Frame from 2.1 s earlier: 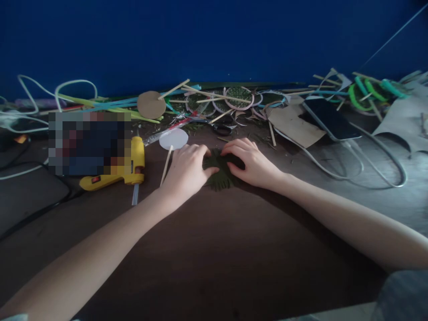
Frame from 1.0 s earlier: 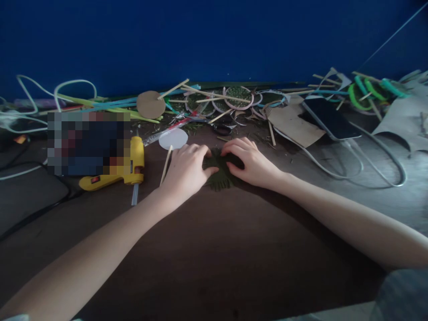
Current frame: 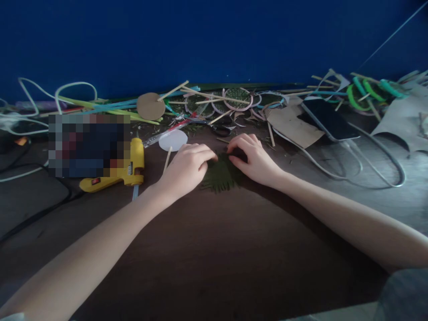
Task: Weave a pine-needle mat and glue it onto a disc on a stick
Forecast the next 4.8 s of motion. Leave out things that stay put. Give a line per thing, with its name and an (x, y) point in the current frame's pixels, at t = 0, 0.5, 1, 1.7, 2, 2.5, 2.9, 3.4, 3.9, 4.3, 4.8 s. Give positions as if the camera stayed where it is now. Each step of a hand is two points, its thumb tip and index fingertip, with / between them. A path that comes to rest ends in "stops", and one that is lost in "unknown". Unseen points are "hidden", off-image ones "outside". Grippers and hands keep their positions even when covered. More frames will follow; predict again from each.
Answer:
left hand: (204, 160)/(216, 163) (213, 166)/(213, 163) (219, 177)/(215, 165) (219, 177)/(213, 166) (219, 178)/(213, 166) (218, 177)/(213, 165) (217, 178)/(210, 162) stops
right hand: (233, 158)/(231, 156) (234, 162)/(230, 161) (227, 172)/(227, 166) (226, 172)/(227, 166) (225, 172)/(228, 166) (225, 172)/(227, 166) (226, 171)/(225, 163) (226, 172)/(221, 165) stops

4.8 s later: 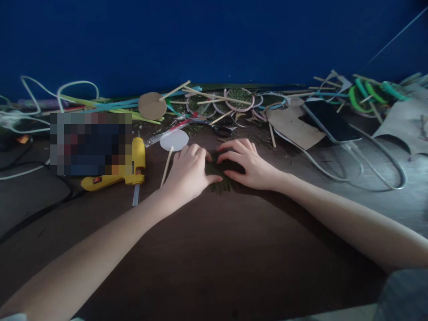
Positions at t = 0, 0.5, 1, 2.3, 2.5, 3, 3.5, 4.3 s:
left hand: (220, 176)/(208, 162) (218, 177)/(207, 161) (219, 175)/(207, 159) (218, 178)/(205, 158) (219, 175)/(205, 159) (218, 178)/(205, 160) (218, 178)/(205, 160) (208, 176)/(226, 179)
right hand: (226, 172)/(219, 166) (227, 172)/(218, 161) (226, 172)/(215, 163) (226, 172)/(215, 168) (226, 171)/(215, 168) (226, 172)/(213, 162) (227, 172)/(218, 161) (248, 153)/(236, 144)

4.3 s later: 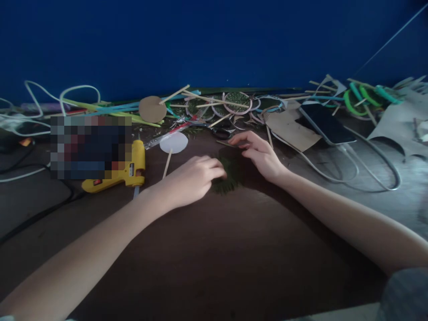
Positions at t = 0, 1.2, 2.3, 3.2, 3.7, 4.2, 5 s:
woven green pine-needle mat: (224, 173) (227, 186) (222, 185) stops
single pine needle: hidden hidden hidden (231, 143) (212, 155) (214, 159) (217, 161)
left hand: (206, 178)/(225, 181) (207, 182)/(229, 186) (195, 163)/(209, 168) (193, 149)/(200, 149) (204, 157)/(200, 161) (204, 160)/(200, 163) (209, 176)/(202, 165)
right hand: (245, 155)/(234, 146) (247, 140)/(239, 138) (241, 141)/(243, 143) (241, 140)/(239, 138) (228, 159)/(222, 162) (228, 159)/(225, 158) (230, 156)/(232, 159)

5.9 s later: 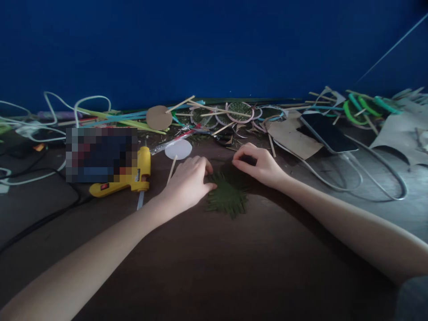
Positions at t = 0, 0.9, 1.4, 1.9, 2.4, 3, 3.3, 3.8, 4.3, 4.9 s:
woven green pine-needle mat: (227, 192) (226, 192) (226, 192) (228, 197) (231, 199) (233, 202) stops
single pine needle: (222, 169) (223, 169) (224, 170) (224, 169) (226, 174) (228, 177) stops
left hand: (212, 185)/(208, 175) (213, 184)/(212, 174) (213, 183)/(214, 175) (210, 179)/(214, 178) (208, 179)/(215, 179) (220, 191)/(218, 183) stops
right hand: (234, 162)/(236, 164) (234, 162)/(236, 165) (234, 163)/(235, 165) (234, 162)/(236, 164) (236, 167)/(239, 170) (234, 169)/(239, 172) (234, 174)/(238, 177) stops

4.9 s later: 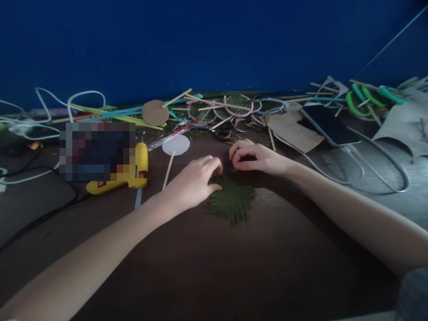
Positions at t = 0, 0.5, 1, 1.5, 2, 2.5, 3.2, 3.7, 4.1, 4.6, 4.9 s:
left hand: (219, 186)/(217, 178) (219, 186)/(218, 178) (219, 186)/(218, 178) (219, 186)/(221, 174) (219, 188)/(221, 172) (219, 187)/(222, 172) (219, 187)/(224, 171) (219, 187)/(224, 172) (219, 187)/(224, 172) stops
right hand: (234, 168)/(238, 172) (235, 168)/(239, 173) (233, 173)/(238, 175) (232, 176)/(241, 176) (231, 178)/(240, 179) (232, 181)/(241, 182) (232, 179)/(240, 182) (225, 178)/(234, 180) stops

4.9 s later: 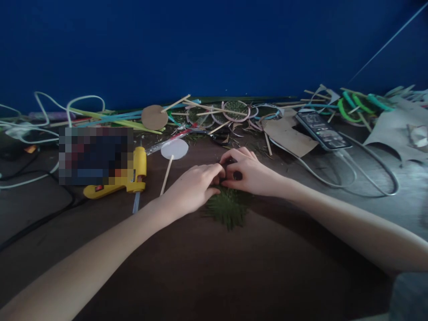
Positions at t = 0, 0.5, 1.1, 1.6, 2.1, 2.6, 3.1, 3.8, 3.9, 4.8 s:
left hand: (218, 190)/(222, 179) (217, 190)/(219, 181) (217, 191)/(214, 182) (217, 192)/(216, 183) (218, 192)/(217, 181) (217, 192)/(215, 182) (218, 192)/(215, 183) (216, 183)/(215, 185) stops
right hand: (223, 183)/(233, 185) (223, 184)/(233, 185) (218, 176)/(228, 182) (226, 177)/(234, 180) (227, 179)/(234, 181) (226, 178)/(235, 181) (225, 177)/(235, 181) (225, 176)/(222, 179) (226, 184)/(221, 179) (228, 185)/(221, 181)

